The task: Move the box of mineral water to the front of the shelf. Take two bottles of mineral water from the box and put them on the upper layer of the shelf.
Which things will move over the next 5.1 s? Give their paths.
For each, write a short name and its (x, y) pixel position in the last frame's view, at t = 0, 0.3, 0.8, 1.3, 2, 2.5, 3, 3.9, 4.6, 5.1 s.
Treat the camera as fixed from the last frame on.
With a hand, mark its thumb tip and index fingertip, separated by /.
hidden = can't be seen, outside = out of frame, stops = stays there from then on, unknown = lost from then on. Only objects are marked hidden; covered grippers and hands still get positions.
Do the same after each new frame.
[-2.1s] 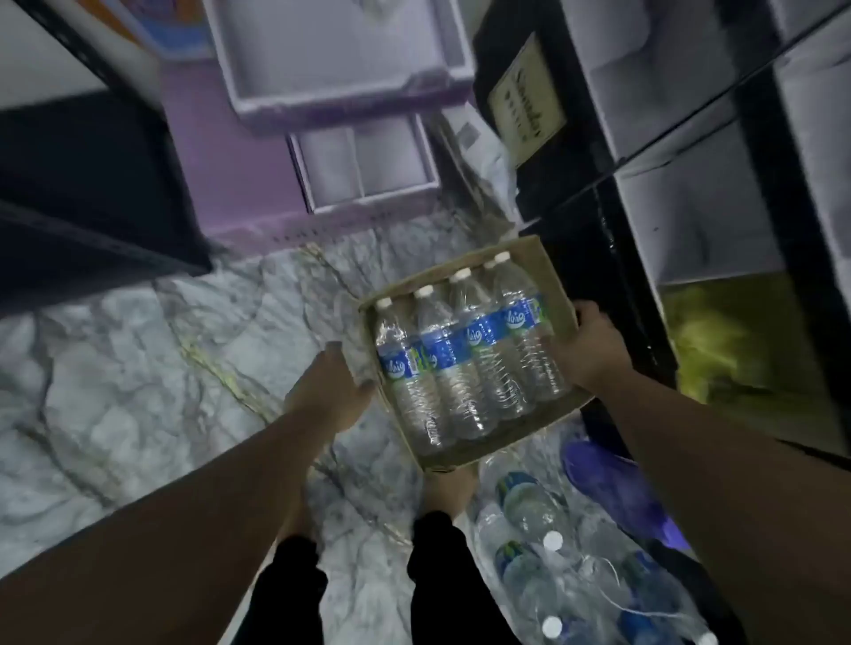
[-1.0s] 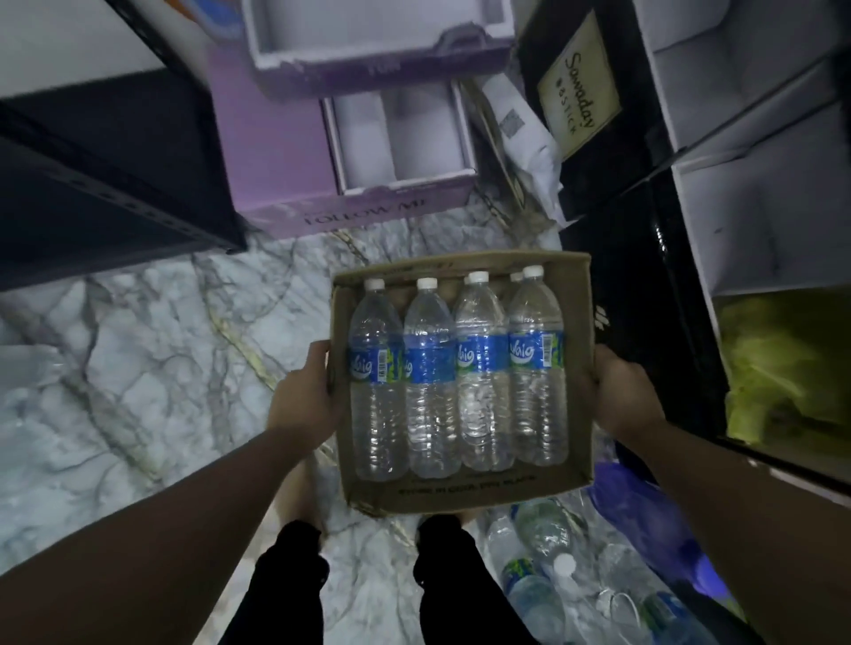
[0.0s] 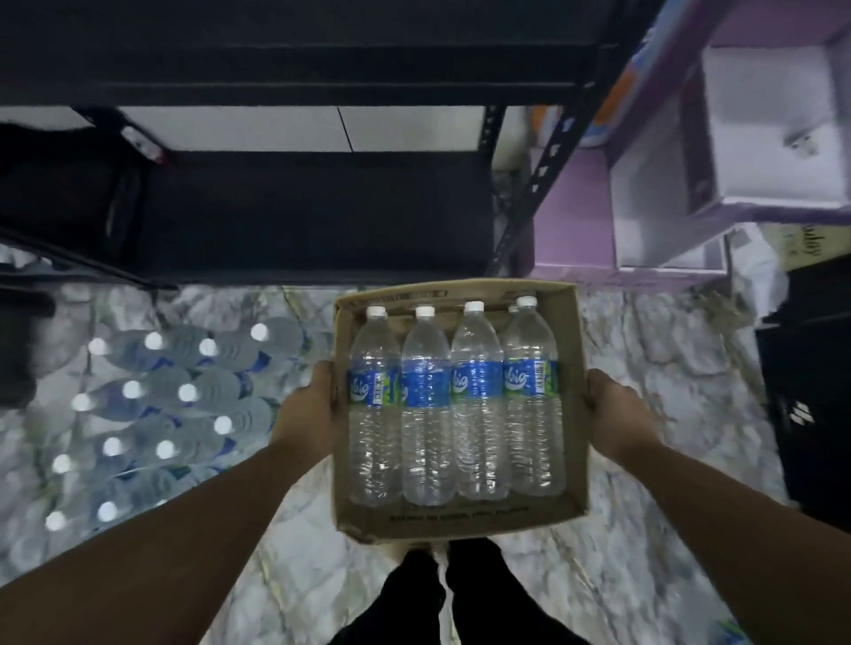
open cardboard box: (460, 410) (431, 385) (430, 373) (432, 378) (432, 378) (432, 378) (432, 378) hidden hidden hidden
blue-label water bottle: (427, 406) (408, 383) (410, 376) (411, 379) (410, 379) (392, 371) (242, 355) hidden hidden hidden
blue-label water bottle: (479, 402) (448, 378) (447, 372) (447, 375) (452, 376) (446, 367) (409, 336) hidden hidden hidden
blue-label water bottle: (375, 406) (367, 385) (371, 377) (376, 396) (376, 396) (376, 396) (376, 396) hidden hidden hidden
blue-label water bottle: (533, 396) (494, 375) (490, 369) (495, 386) (495, 386) (495, 386) (495, 386) hidden hidden hidden
left hand: (341, 389)/(333, 374) (341, 371)/(335, 365) (350, 355)/(341, 356) (420, 341)/(402, 324) (427, 361)/(410, 323) (403, 363)/(393, 325) (302, 331)/(251, 206) unknown
right hand: (584, 402)/(594, 404) (526, 378)/(530, 380) (504, 359)/(517, 356) (429, 335)/(453, 319) (435, 346)/(445, 328) (425, 349)/(431, 329) (346, 296)/(377, 226) unknown

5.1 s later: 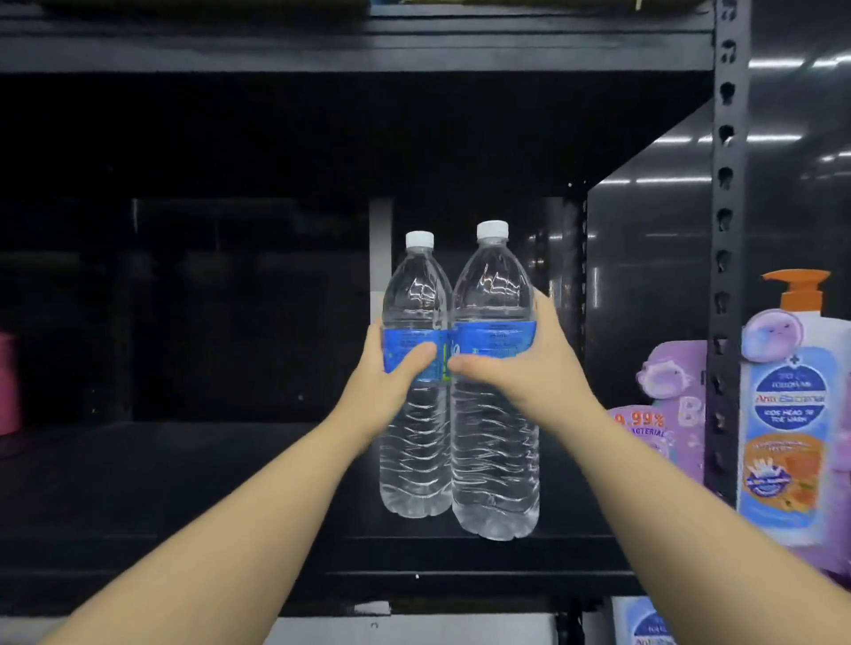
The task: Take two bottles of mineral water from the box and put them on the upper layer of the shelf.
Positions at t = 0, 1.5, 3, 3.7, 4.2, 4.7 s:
blue-label water bottle: (418, 378) (425, 373) (432, 362) stops
blue-label water bottle: (495, 383) (500, 373) (495, 361) (484, 351) (485, 359) (485, 359)
left hand: (438, 350)/(414, 314) (456, 466)/(414, 403) (442, 444)/(419, 398) (442, 424)/(414, 387) (437, 438)/(419, 400) outside/(478, 603)
right hand: (452, 368)/(500, 292) (484, 470)/(515, 403) (474, 450)/(512, 407) (468, 429)/(502, 392) (471, 450)/(494, 423) outside/(555, 637)

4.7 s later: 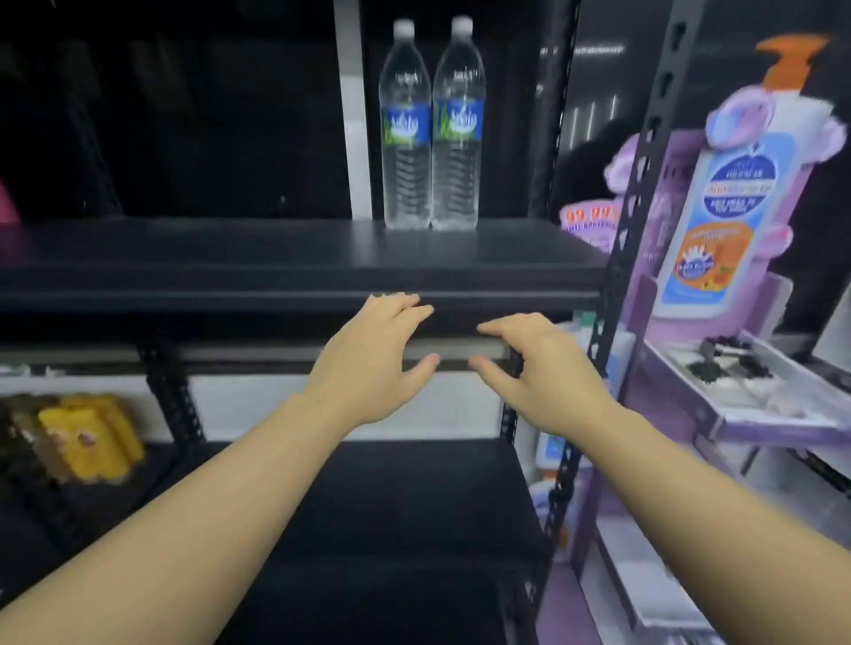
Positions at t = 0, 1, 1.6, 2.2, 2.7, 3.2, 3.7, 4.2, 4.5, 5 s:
blue-label water bottle: hidden outside outside outside outside outside (413, 592) (454, 353) (428, 220) (386, 106)
blue-label water bottle: hidden outside outside outside outside outside (523, 573) (573, 341) (547, 218) (473, 104)
left hand: (436, 353)/(427, 305) outside outside outside outside outside (440, 619)/(399, 542) (475, 377)/(428, 307) (452, 251)/(407, 185) (415, 139)/(379, 84)
right hand: (475, 357)/(480, 323) outside outside outside outside outside (491, 594)/(524, 529) (522, 358)/(555, 304) (503, 237)/(533, 192) (441, 119)/(475, 91)

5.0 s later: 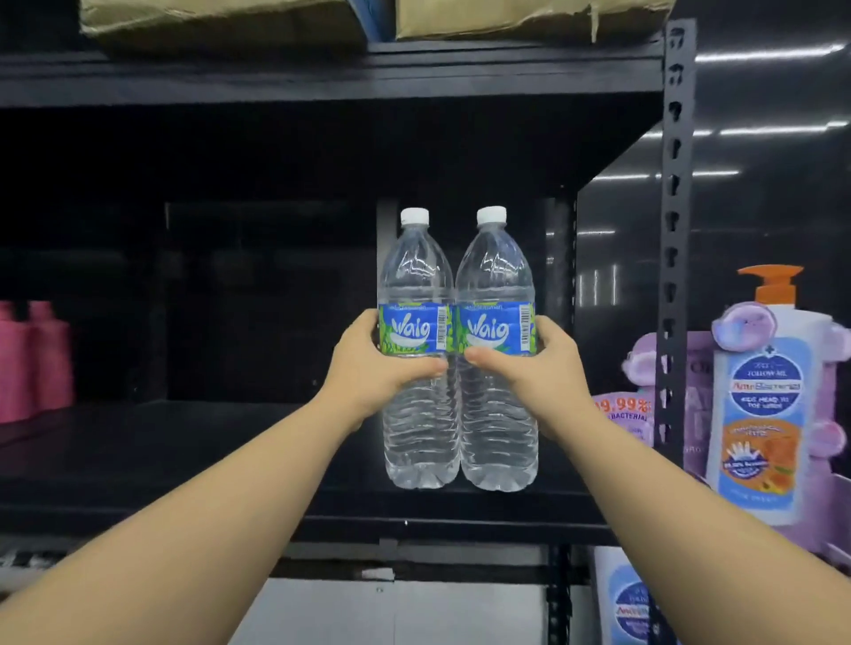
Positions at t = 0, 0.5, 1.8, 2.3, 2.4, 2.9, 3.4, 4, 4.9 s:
blue-label water bottle: (496, 351) (493, 362) (492, 351) (481, 350) (481, 350) (482, 349) (478, 340) stops
left hand: (442, 374)/(411, 327) (447, 399)/(413, 345) (436, 413)/(402, 382) (442, 412)/(419, 384) (435, 415)/(423, 388) (435, 418)/(409, 389) (448, 451)/(421, 420) outside outside
right hand: (466, 359)/(496, 332) (465, 427)/(510, 364) (478, 420)/(515, 394) (468, 413)/(500, 391) (469, 413)/(497, 389) (467, 421)/(500, 389) (484, 442)/(510, 425) outside outside

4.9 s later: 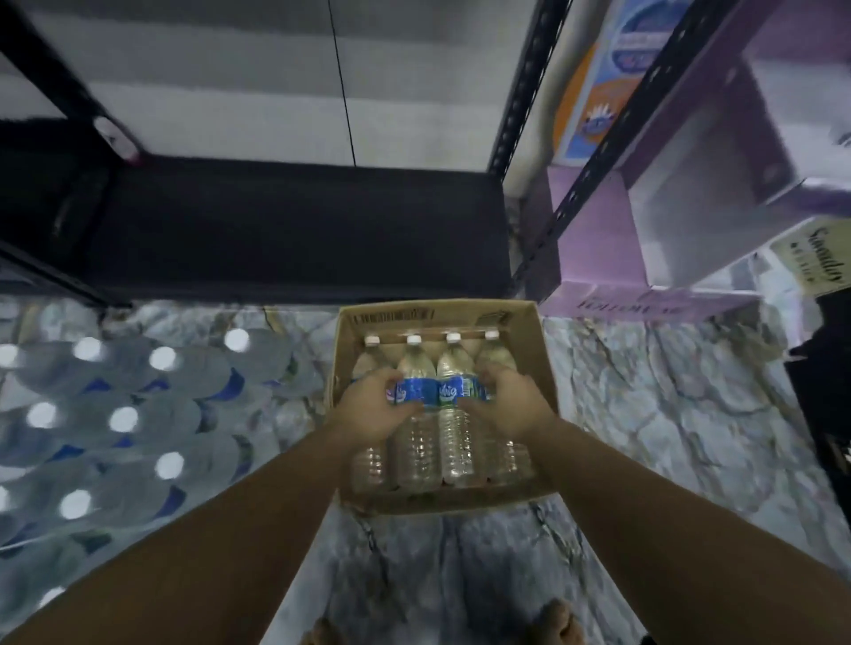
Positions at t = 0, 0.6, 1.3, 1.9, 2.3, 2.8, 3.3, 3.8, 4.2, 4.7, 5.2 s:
blue-label water bottle: (416, 412) (424, 420) (426, 439) hidden hidden hidden hidden hidden hidden hidden hidden
blue-label water bottle: (459, 410) (463, 417) (470, 428) hidden hidden hidden hidden hidden hidden hidden hidden
left hand: (420, 406)/(406, 384) (435, 385)/(413, 367) (439, 417)/(428, 371) (565, 39)/outside unknown
right hand: (458, 403)/(471, 376) (442, 391)/(459, 374) (453, 411)/(469, 366) (634, 103)/outside unknown

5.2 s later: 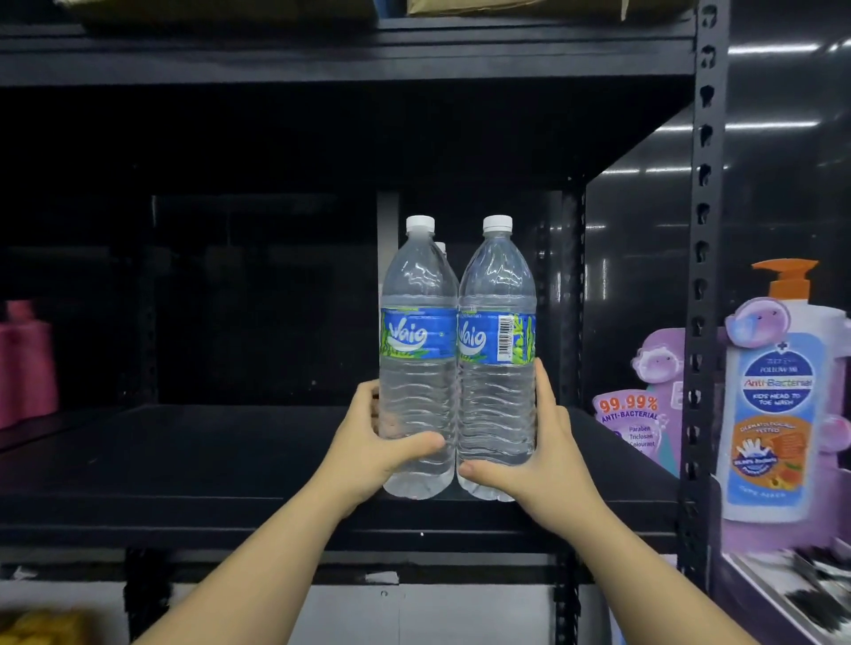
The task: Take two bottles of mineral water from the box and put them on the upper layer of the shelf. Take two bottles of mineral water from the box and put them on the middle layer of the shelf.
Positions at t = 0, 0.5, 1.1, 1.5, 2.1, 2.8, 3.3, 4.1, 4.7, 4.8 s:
blue-label water bottle: (419, 359) (422, 359) (432, 357) (440, 354) (442, 354) (462, 363) hidden hidden hidden hidden
blue-label water bottle: (496, 360) (499, 360) (505, 356) (507, 353) (508, 353) (531, 362) hidden hidden hidden hidden
left hand: (441, 445)/(405, 390) (435, 440)/(406, 389) (442, 428)/(409, 390) (451, 418)/(419, 395) (453, 419)/(424, 395) (504, 636)/(471, 559) outside outside outside outside
right hand: (461, 472)/(523, 355) (470, 473)/(519, 383) (492, 454)/(528, 392) (496, 447)/(528, 403) (493, 445)/(528, 401) (586, 633)/(591, 560) outside outside outside outside

